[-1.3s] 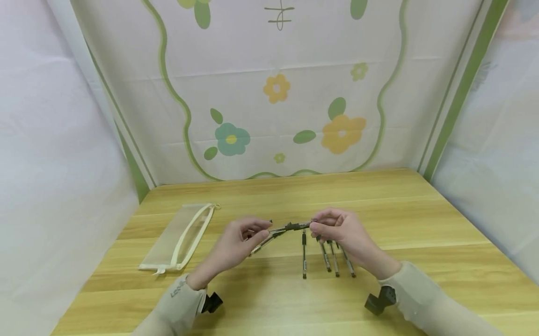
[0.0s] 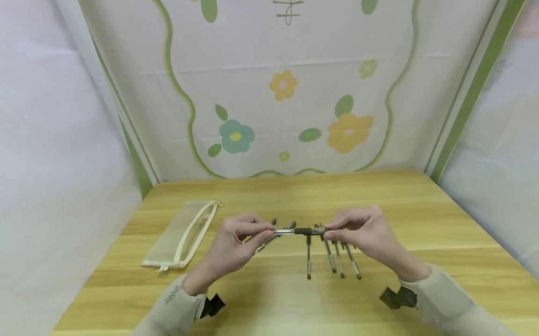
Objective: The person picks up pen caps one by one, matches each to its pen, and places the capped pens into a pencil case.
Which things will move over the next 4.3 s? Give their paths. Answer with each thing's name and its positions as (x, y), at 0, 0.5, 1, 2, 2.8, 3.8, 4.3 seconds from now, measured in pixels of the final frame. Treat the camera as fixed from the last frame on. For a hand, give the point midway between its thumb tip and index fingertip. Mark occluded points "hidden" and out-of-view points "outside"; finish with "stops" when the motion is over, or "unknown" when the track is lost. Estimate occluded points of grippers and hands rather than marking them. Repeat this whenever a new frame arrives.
clear pen with black grip: (295, 231) (296, 229) (290, 239) stops
pen cap with black clip: (320, 230) (317, 221) (305, 220) (300, 223) (305, 226) stops
left hand: (274, 237) (279, 239) (278, 263) (280, 265) (298, 261) (312, 266) (304, 266)
right hand: (329, 236) (325, 220) (309, 215) (304, 218) (341, 226) stops

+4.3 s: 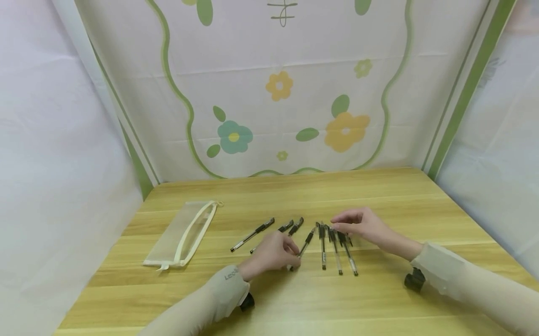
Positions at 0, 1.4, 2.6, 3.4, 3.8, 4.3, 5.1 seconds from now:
clear pen with black grip: (304, 248) (294, 244) (282, 220) (282, 217) (283, 214) (285, 214) (292, 221)
pen cap with black clip: (318, 228) (318, 228) (317, 225) (318, 211) (328, 207) (337, 201) (333, 203)
left hand: (300, 263) (281, 252) (267, 233) (266, 232) (267, 232) (269, 234) (275, 241)
right hand: (335, 226) (333, 227) (315, 228) (318, 213) (326, 205) (340, 197) (339, 199)

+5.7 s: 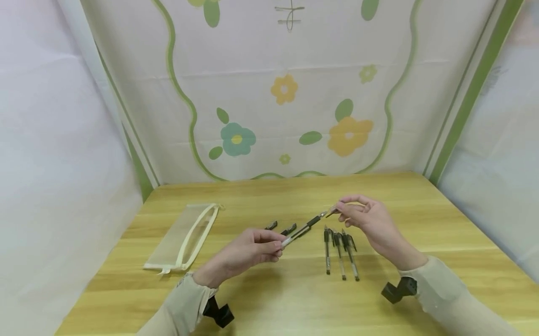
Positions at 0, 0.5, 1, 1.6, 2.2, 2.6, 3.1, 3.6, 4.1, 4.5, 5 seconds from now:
pen cap with black clip: (333, 210) (329, 217) (329, 217) (327, 222) stops
right hand: (340, 206) (333, 215) (333, 215) (334, 221) (334, 227) stops

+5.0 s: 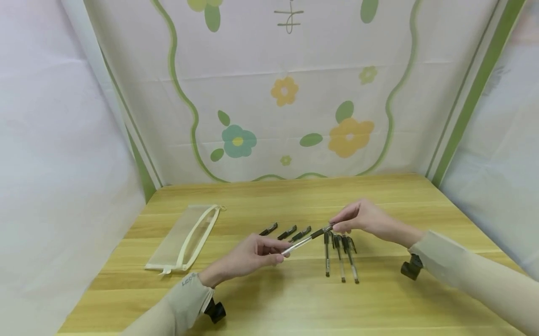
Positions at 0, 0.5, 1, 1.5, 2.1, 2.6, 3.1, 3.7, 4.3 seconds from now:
left hand: (288, 256) (288, 260) (291, 261) (292, 264) (290, 265) (289, 265) (288, 265) (290, 264) (302, 251)
right hand: (334, 228) (328, 225) (323, 224) (321, 227) (321, 229) (321, 229) (321, 229) (325, 223) (344, 213)

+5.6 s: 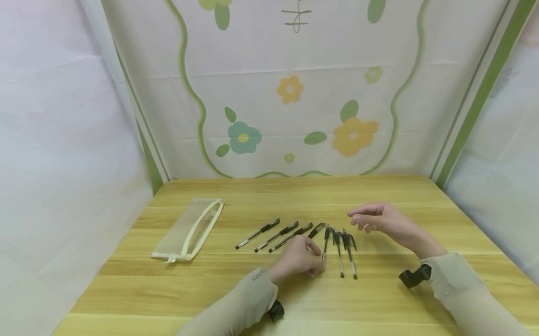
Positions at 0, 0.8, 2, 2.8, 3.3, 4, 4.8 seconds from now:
clear pen with black grip: (326, 245) (321, 243) (304, 230) (298, 212) stops
pen cap with black clip: (334, 236) (334, 236) (334, 236) (334, 236) (332, 235) (331, 233) (332, 225)
left hand: (324, 265) (315, 264) (295, 244) (285, 230) stops
right hand: (355, 219) (356, 220) (349, 223) (334, 230) (331, 236) (329, 235) (332, 226)

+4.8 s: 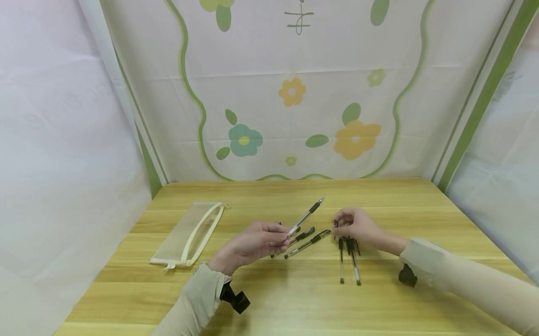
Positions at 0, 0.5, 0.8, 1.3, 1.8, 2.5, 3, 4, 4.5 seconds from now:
clear pen with black grip: (303, 219) (303, 216) (301, 215) (305, 219) (313, 228) (313, 219) stops
pen cap with black clip: (335, 229) (347, 205) (358, 201) (353, 201) (341, 210) (339, 211) (340, 214) (336, 217) (335, 217)
left hand: (290, 239) (291, 239) (290, 238) (291, 243) (295, 249) (290, 233) (289, 232) stops
right hand: (335, 230) (349, 202) (359, 197) (357, 199) (347, 207) (345, 209) (346, 214) (343, 217) (342, 217)

